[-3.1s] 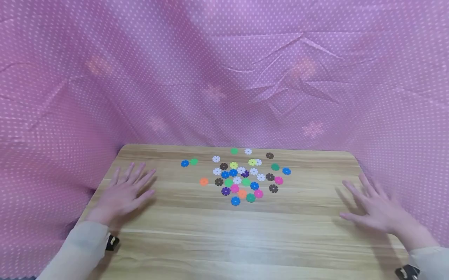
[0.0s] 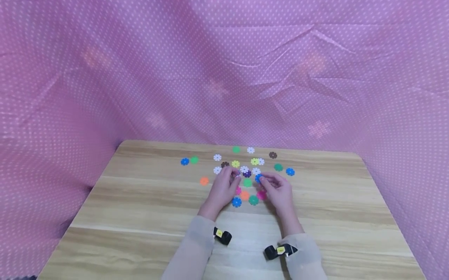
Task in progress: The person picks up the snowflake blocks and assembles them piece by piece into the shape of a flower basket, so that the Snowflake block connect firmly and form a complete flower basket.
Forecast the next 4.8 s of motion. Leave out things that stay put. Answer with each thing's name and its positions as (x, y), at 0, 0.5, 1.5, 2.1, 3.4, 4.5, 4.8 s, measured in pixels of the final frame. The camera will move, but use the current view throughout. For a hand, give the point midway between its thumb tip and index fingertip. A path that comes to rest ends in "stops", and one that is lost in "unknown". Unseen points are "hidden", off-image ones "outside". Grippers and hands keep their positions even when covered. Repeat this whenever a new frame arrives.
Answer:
white snowflake block: (239, 177) (245, 178) (249, 181) (250, 182) (255, 178) stops
left hand: (237, 175) (242, 177) (245, 182) (246, 184) (245, 182) (239, 179) (239, 175)

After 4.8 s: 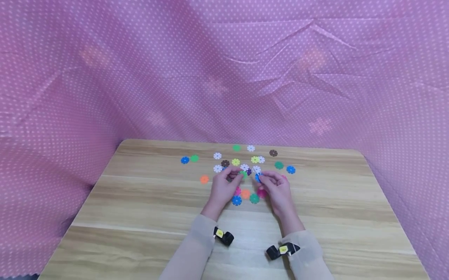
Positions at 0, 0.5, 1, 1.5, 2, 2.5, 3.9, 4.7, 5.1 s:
light green snowflake block: (244, 173) (247, 175) (249, 176) (251, 178) (252, 179) (251, 181) (254, 173) stops
light green snowflake block: hidden (233, 182) (233, 182) (233, 182) (233, 182) hidden (233, 182) (231, 178) (230, 170)
left hand: (240, 173) (242, 174) (244, 175) (246, 177) (247, 179) (247, 181) (228, 175) (229, 178) (228, 171)

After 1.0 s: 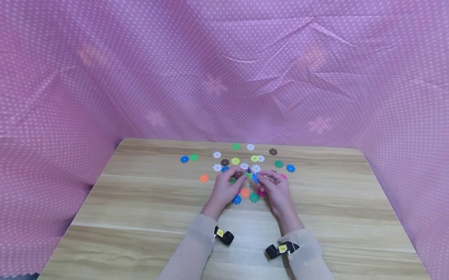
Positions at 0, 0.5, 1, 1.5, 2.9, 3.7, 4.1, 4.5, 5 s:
white snowflake block: (253, 173) (253, 174) (253, 175) (252, 176) (257, 171) (257, 171) (258, 170) (261, 167) (261, 166)
light green snowflake block: (248, 176) (250, 177) (251, 178) (250, 180) (253, 172) (254, 171) (254, 171) (256, 167) (257, 167)
light green snowflake block: (232, 180) (232, 180) (232, 180) hidden (232, 181) (230, 178) (229, 170) (236, 166) (247, 167)
left hand: (244, 174) (246, 177) (246, 178) (246, 180) (228, 174) (228, 177) (228, 170) (232, 166) (242, 168)

